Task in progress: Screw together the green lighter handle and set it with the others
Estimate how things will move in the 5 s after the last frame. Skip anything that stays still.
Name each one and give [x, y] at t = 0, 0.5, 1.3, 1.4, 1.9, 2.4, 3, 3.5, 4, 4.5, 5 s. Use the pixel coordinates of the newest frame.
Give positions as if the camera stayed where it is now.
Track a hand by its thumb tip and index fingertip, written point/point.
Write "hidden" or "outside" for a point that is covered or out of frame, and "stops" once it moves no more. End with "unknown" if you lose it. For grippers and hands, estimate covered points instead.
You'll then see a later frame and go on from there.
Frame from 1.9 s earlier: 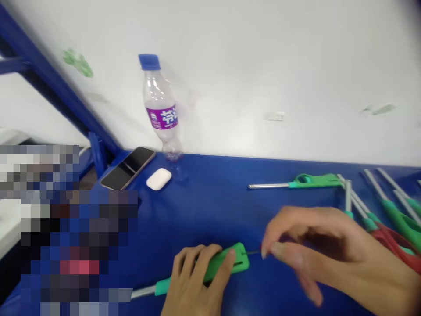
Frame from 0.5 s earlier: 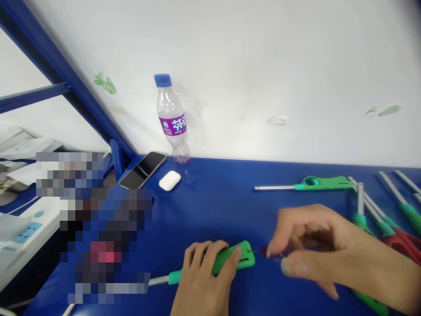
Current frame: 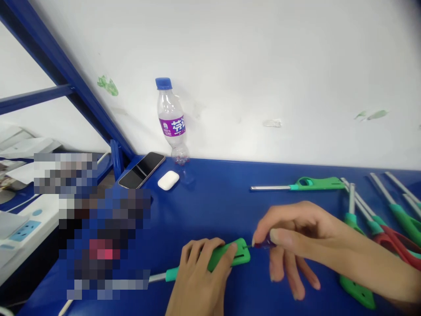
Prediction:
green long-nozzle lighter: [217, 258] [217, 257] [216, 255] [217, 255] [218, 257] [233, 268] [240, 281] [238, 263] [237, 254] [253, 276] [258, 287]
small red and purple screwdriver: [264, 243] [264, 241] [269, 246] [275, 244] [277, 249] [308, 290] [322, 303] [336, 239] [283, 249] [303, 288] [303, 288]
left hand: [218, 263]/[236, 246] [217, 262]/[235, 244] [220, 261]/[238, 242] [220, 261]/[238, 243] [224, 261]/[239, 245] [238, 275]/[254, 258] [247, 289]/[266, 271] [241, 271]/[250, 249] [227, 258]/[240, 254] [245, 277]/[249, 256] [243, 288]/[250, 272]
right hand: [266, 235]/[255, 248] [266, 240]/[268, 238] [272, 246]/[276, 237] [272, 241]/[272, 230] [281, 230]/[272, 222] [312, 276]/[282, 242] [308, 283]/[294, 275] [328, 230]/[307, 224] [278, 258]/[265, 246] [279, 295]/[274, 277] [293, 283]/[271, 266]

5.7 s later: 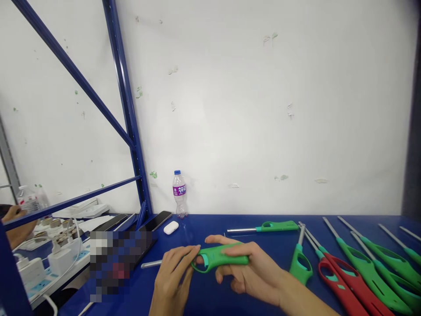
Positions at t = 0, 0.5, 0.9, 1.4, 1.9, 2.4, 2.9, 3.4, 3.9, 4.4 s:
green long-nozzle lighter: [217, 257] [228, 236] [229, 236] [227, 239] [212, 257] [201, 252] [199, 269] [196, 270] [203, 269] [203, 271]
left hand: [191, 262]/[199, 251] [186, 264]/[201, 264] [187, 267]/[200, 275] [187, 263]/[196, 253] [188, 275]/[191, 257] [183, 245]/[185, 267] [189, 245]/[186, 269] [190, 249]/[193, 249] [198, 255]/[205, 259] [198, 257]/[199, 257]
right hand: [224, 253]/[207, 244] [234, 258]/[222, 243] [235, 258]/[226, 244] [233, 259]/[230, 245] [226, 265]/[205, 249] [204, 262]/[196, 245] [197, 281]/[192, 279] [197, 281]/[188, 289] [202, 263]/[197, 293] [198, 283]/[202, 298]

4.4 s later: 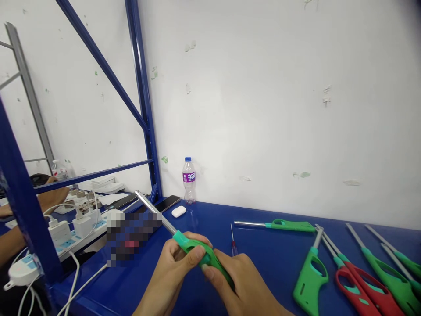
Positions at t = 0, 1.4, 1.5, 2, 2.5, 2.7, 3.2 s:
green long-nozzle lighter: [208, 256] [199, 254] [202, 251] [200, 247] [201, 251] [206, 261] [201, 268]
left hand: [204, 243]/[205, 242] [197, 233]/[195, 241] [198, 235]/[196, 239] [197, 231]/[196, 240] [197, 232]/[198, 235] [204, 240]/[207, 236] [212, 257]/[208, 262]
right hand: [202, 267]/[205, 281] [200, 261]/[203, 287] [201, 259]/[204, 285] [203, 256]/[208, 280] [200, 264]/[214, 281] [205, 256]/[215, 290] [198, 287]/[210, 301]

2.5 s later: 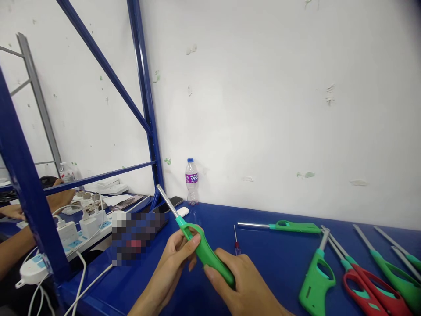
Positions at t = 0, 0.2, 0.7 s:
green long-nozzle lighter: [205, 252] [210, 262] [205, 269]
left hand: [201, 233]/[202, 236] [207, 241]/[210, 237] [216, 258]/[212, 264]
right hand: [204, 265]/[218, 282] [208, 257]/[219, 292] [202, 288]/[215, 303]

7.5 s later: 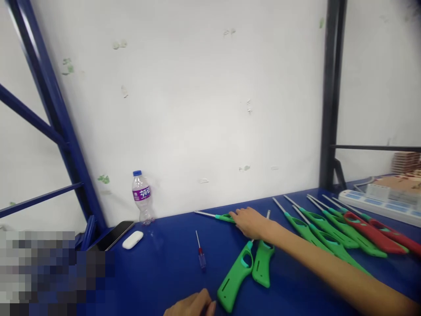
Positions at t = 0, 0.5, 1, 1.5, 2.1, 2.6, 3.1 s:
small red and purple screwdriver: [201, 252] [201, 252] [201, 252] [201, 252] [201, 252] [214, 252] [210, 250]
green long-nozzle lighter: [231, 219] [220, 215] [195, 283] [183, 265] [183, 267] [185, 277] [181, 294]
right hand: [233, 230]/[230, 219] [223, 219]/[215, 211] [205, 286]/[190, 282] [208, 254]/[213, 272] [207, 283]/[200, 275] [215, 265]/[216, 272] [216, 249]/[210, 250]

